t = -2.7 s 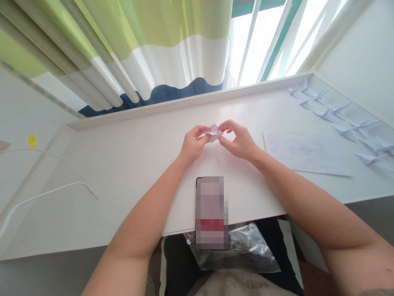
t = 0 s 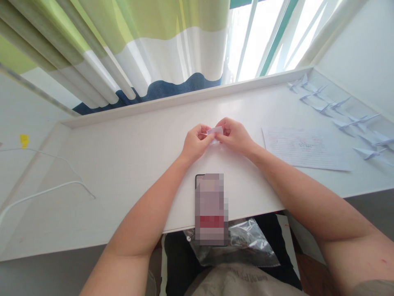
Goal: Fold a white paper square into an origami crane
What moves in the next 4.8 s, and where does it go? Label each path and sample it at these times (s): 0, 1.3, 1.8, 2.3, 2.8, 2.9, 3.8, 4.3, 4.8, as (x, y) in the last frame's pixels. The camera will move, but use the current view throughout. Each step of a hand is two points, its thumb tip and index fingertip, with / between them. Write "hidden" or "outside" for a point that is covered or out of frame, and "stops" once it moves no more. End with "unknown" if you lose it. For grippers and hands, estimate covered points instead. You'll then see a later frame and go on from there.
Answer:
partly folded white origami paper: (215, 133) (211, 133) (215, 141) (211, 146) (215, 137) (214, 136) (212, 130) (216, 140) (214, 141)
left hand: (219, 134)/(211, 134) (215, 128)/(210, 130) (220, 138)/(214, 138) (219, 143)/(215, 142) (221, 140)/(215, 136) (222, 140)/(214, 138) (214, 132)/(210, 137) (216, 145)/(218, 141) (214, 141)/(214, 139)
right hand: (212, 135)/(217, 132) (221, 133)/(215, 124) (220, 144)/(216, 147) (217, 150)/(216, 154) (211, 138)/(216, 135) (211, 135)/(217, 136) (212, 125)/(222, 129) (220, 135)/(218, 136) (215, 140)/(214, 138)

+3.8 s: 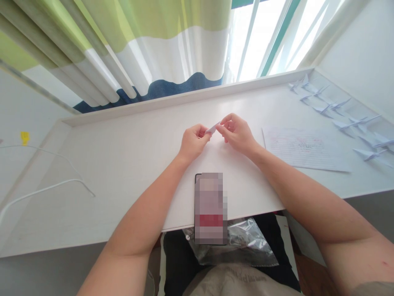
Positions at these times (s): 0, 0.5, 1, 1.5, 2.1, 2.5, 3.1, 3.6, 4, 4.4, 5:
partly folded white origami paper: (212, 130) (216, 140) (214, 141) (213, 141) (213, 144) (213, 143) (214, 146) (213, 142) (213, 145) stops
left hand: (214, 131)/(210, 137) (216, 144)/(218, 141) (214, 141)/(214, 139) (214, 142)/(214, 139) (212, 141)/(210, 144) (211, 144)/(212, 139) (212, 144)/(212, 144) (212, 144)/(213, 146) (212, 145)/(213, 149) (211, 145)/(213, 149) (208, 148)/(211, 151)
right hand: (212, 124)/(222, 128) (220, 135)/(218, 135) (215, 139)/(214, 137) (215, 143)/(213, 140) (217, 144)/(213, 145) (217, 144)/(218, 144) (216, 143)/(215, 144) (217, 143)/(215, 146) (215, 144)/(212, 148) stops

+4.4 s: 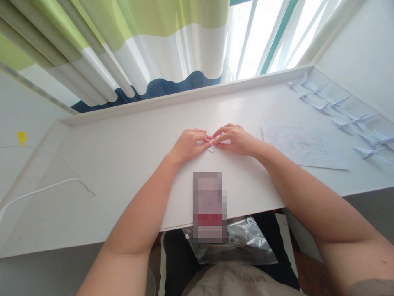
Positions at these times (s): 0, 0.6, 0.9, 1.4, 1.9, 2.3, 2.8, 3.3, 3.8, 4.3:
left hand: (210, 144)/(212, 148) (207, 148)/(210, 150) (208, 147)/(210, 150) (209, 146)/(212, 146) (209, 147)/(211, 148) (208, 137)/(208, 142) (207, 142)/(208, 140) (208, 137)/(207, 138) (208, 140)/(208, 136) (200, 137)/(207, 138)
right hand: (215, 145)/(212, 149) (215, 146)/(212, 149) (216, 146)/(211, 147) (215, 146)/(211, 145) (215, 144)/(212, 145) (214, 145)/(213, 146) (214, 139)/(214, 143) (214, 139)/(215, 140) (214, 140)/(211, 138) (214, 138)/(212, 133)

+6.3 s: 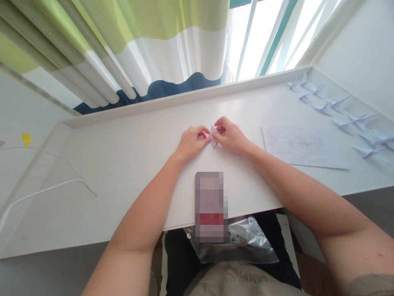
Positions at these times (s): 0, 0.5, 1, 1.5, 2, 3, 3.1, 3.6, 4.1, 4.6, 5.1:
left hand: (210, 138)/(210, 136) (216, 141)/(213, 139) (215, 142)/(215, 138) (216, 142)/(215, 138) (214, 142)/(216, 143) (213, 143)/(218, 144) (214, 143)/(218, 143) (211, 138)/(216, 136) (212, 138)/(210, 132) (213, 138)/(214, 139) (210, 138)/(212, 141)
right hand: (214, 135)/(215, 128) (220, 140)/(214, 143) (220, 138)/(216, 142) (219, 133)/(211, 131) (215, 133)/(211, 132) (224, 120)/(225, 117) (227, 118)/(223, 117) (216, 132)/(216, 131) (217, 132)/(219, 133) (217, 134)/(213, 139) (214, 137)/(211, 141)

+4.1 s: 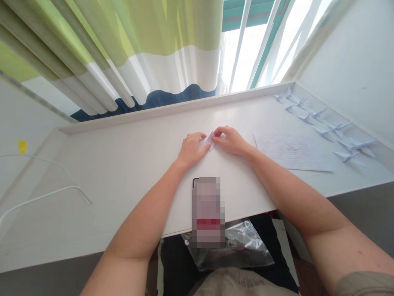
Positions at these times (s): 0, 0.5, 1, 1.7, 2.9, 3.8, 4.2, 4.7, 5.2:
left hand: (208, 145)/(207, 139) (209, 145)/(210, 145) (207, 145)/(208, 147) (207, 143)/(207, 140) (207, 144)/(210, 143) (211, 139)/(207, 140) stops
right hand: (213, 139)/(214, 140) (213, 141)/(209, 145) (210, 143)/(208, 147) (210, 142)/(206, 141) (211, 143)/(209, 146) (208, 139)/(208, 141) (206, 140)/(209, 141) (207, 137)/(209, 137) (205, 140)/(209, 138)

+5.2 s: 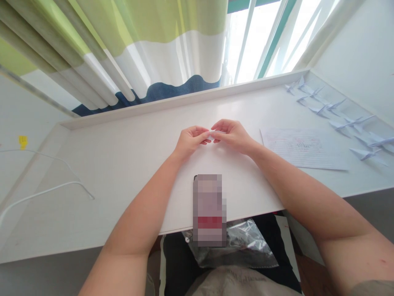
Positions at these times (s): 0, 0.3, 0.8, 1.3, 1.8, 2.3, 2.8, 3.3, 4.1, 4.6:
partly folded white origami paper: (211, 135) (210, 136) (208, 135) (210, 132) (215, 127) (214, 128) (213, 130) (208, 125) stops
right hand: (207, 135)/(211, 133) (208, 134)/(213, 136) (207, 142)/(206, 139) (207, 133)/(211, 134) (208, 130)/(212, 120) (209, 130)/(216, 137) (209, 133)/(217, 134) (204, 135)/(211, 130) (210, 128)/(214, 130) (210, 128)/(213, 131)

